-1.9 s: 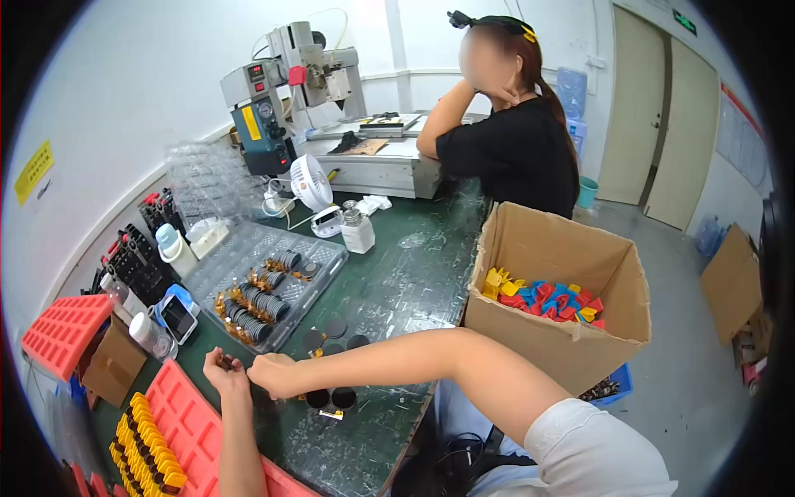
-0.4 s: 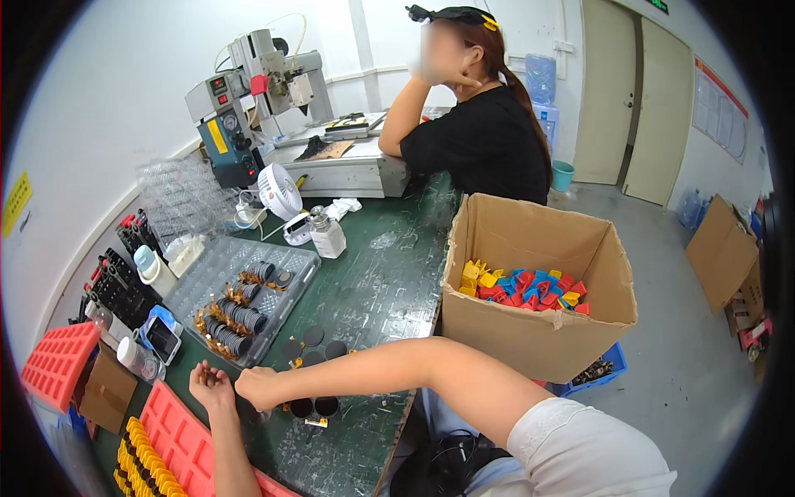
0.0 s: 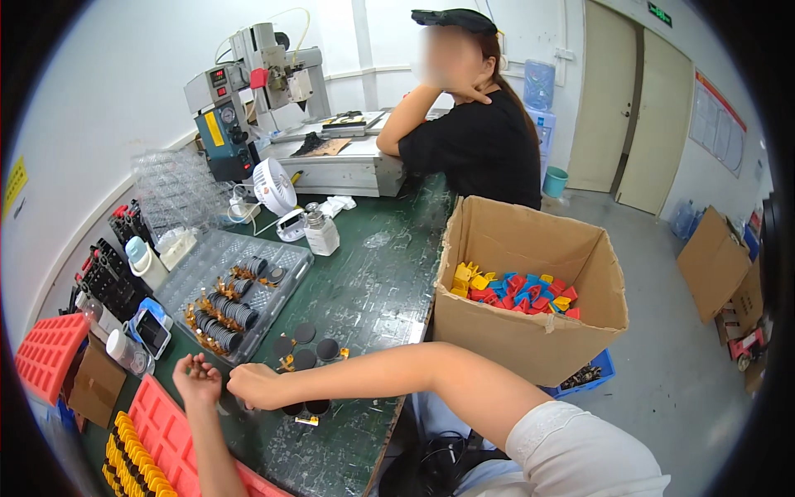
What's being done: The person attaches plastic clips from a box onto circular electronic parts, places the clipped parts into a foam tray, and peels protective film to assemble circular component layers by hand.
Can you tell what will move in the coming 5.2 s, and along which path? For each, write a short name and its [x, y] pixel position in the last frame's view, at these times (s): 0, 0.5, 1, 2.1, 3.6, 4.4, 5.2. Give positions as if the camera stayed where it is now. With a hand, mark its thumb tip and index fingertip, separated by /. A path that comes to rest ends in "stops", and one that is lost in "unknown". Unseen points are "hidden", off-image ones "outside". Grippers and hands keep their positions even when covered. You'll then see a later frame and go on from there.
round black electronic part: [199, 369] [210, 402] [210, 406] [216, 360] [496, 221] [483, 217] [482, 250]
thin gray ring: hidden hidden hidden [448, 324] [496, 221] hidden [482, 250]
yellow plastic clip: hidden hidden hidden hidden hidden [480, 284] [500, 261]
left hand: [187, 354]/[192, 356] [216, 393]/[226, 406] [218, 391]/[226, 408] [198, 344]/[236, 340] [486, 207]/[503, 212] [490, 202]/[496, 203] [487, 245]/[488, 245]
right hand: [256, 403]/[252, 396] [261, 401]/[257, 394] [258, 402]/[251, 397] [459, 319]/[456, 318] [503, 218]/[505, 221] [482, 276]/[479, 270] [505, 264]/[496, 258]

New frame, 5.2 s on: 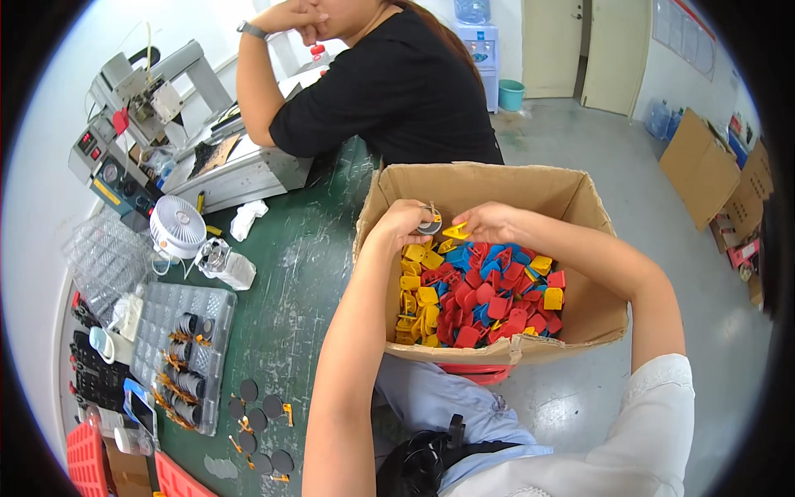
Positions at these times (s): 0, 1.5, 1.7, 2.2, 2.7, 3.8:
round black electronic part: [429, 224] [420, 215] [425, 209] [425, 203] [447, 215] [452, 216]
thin gray ring: [429, 224] [420, 214] [425, 207] [427, 201] [448, 214] [453, 217]
yellow plastic clip: [456, 231] [441, 222] [432, 231] [420, 229] [437, 239] [442, 241]
yellow plastic clip: hidden hidden hidden [444, 254] [469, 191] [465, 196]
left hand: [434, 216]/[436, 215] [426, 219]/[424, 208] [426, 213]/[419, 198] [433, 198]/[434, 197] [456, 217]/[456, 216] [463, 218]/[460, 217]
right hand: [463, 232]/[451, 224] [445, 204]/[432, 215] [427, 231]/[428, 240] [448, 259]/[447, 241] [469, 183]/[464, 185] [466, 186]/[463, 191]

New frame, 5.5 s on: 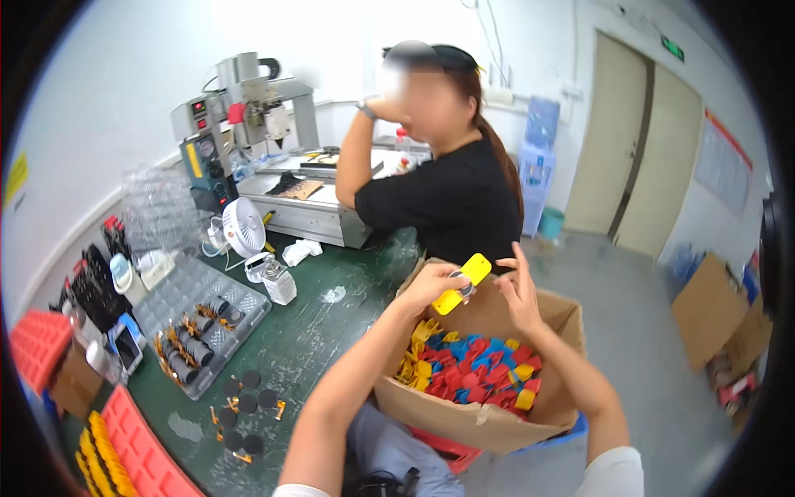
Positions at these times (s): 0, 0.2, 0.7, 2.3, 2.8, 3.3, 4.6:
round black electronic part: [461, 283] [348, 284] [85, 468] hidden hidden hidden hidden
yellow plastic clip: [447, 301] [329, 307] hidden hidden hidden hidden hidden
yellow plastic clip: [476, 268] [372, 261] [90, 456] hidden hidden hidden hidden
left hand: [466, 288]/[467, 288] [353, 287]/[357, 278] [93, 476]/[84, 466] [150, 473]/[144, 459] outside outside/[363, 496] outside/[358, 496]
right hand: [499, 279]/[508, 254] [544, 228]/[575, 195] [394, 416]/[375, 408] unknown

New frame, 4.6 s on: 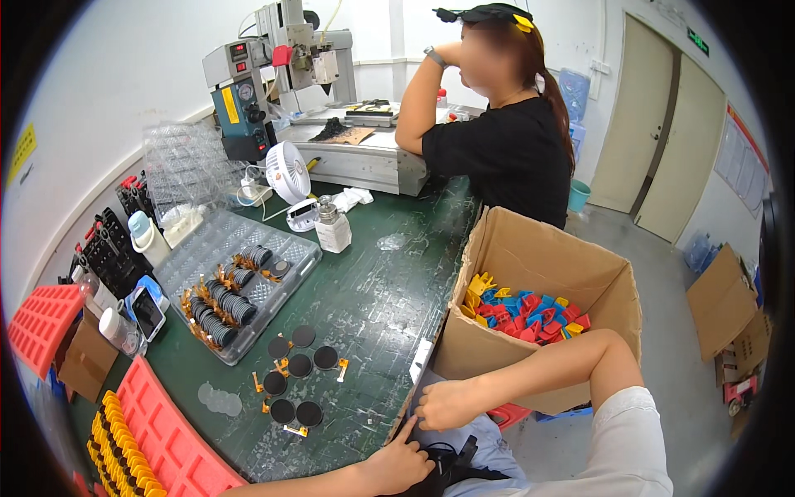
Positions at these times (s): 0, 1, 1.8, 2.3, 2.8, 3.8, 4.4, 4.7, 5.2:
left hand: [421, 478]/[417, 467] [377, 389]/[387, 378] [333, 371]/[334, 350] [331, 370]/[334, 355] [335, 370]/[334, 357] [335, 370]/[333, 356] [329, 369]/[334, 353] stops
right hand: [443, 432]/[433, 422] [447, 419]/[432, 406] [445, 417]/[433, 403] [441, 419]/[427, 406] [440, 419]/[427, 405] [441, 419]/[426, 405] [424, 444]/[399, 440] [482, 206]/[481, 148] [541, 280]/[534, 268]

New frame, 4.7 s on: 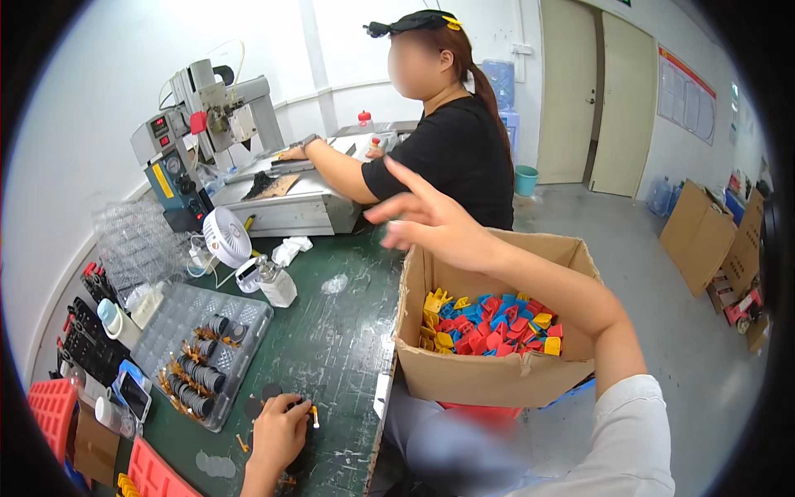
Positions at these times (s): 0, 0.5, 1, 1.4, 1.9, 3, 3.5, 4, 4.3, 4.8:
red plastic clip: hidden hidden hidden hidden [501, 279] [519, 231] [519, 230] [520, 227] [528, 217] [526, 228]
right hand: [394, 240]/[384, 179] [493, 282]/[484, 273] [508, 329]/[498, 312] [507, 326]/[504, 308] [506, 284]/[497, 272] [520, 226]/[519, 222] [516, 245]/[516, 220] [518, 227]/[518, 219] [526, 214]/[528, 210] [522, 236]/[525, 221]

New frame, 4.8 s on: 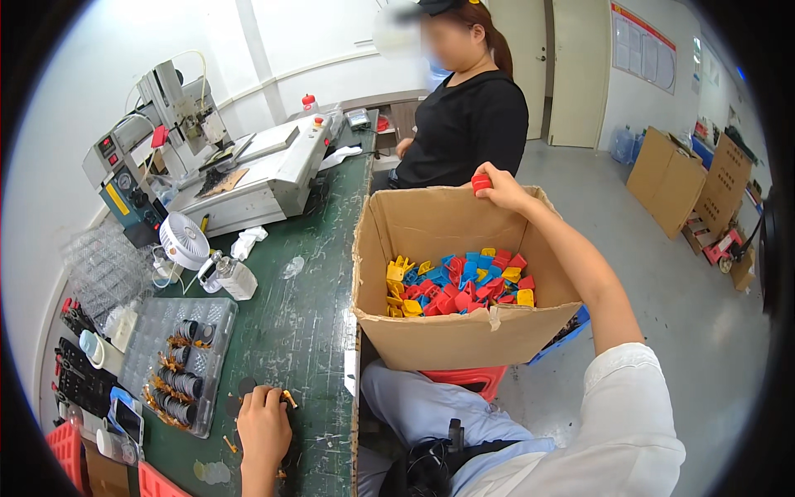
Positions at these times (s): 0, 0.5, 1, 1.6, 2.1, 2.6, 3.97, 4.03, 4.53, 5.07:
red plastic clip: [482, 184] [483, 186] [495, 183] [499, 180] [504, 184] [527, 181] [529, 182] [529, 182] [525, 186] [542, 153]
right hand: [479, 192]/[479, 177] [481, 196]/[486, 181] [500, 179]/[501, 180] [492, 186]/[500, 184] [499, 186]/[502, 177] [524, 168]/[533, 169] [530, 197]/[537, 187] [531, 195]/[537, 187] [520, 187]/[535, 182] [529, 156]/[544, 157]

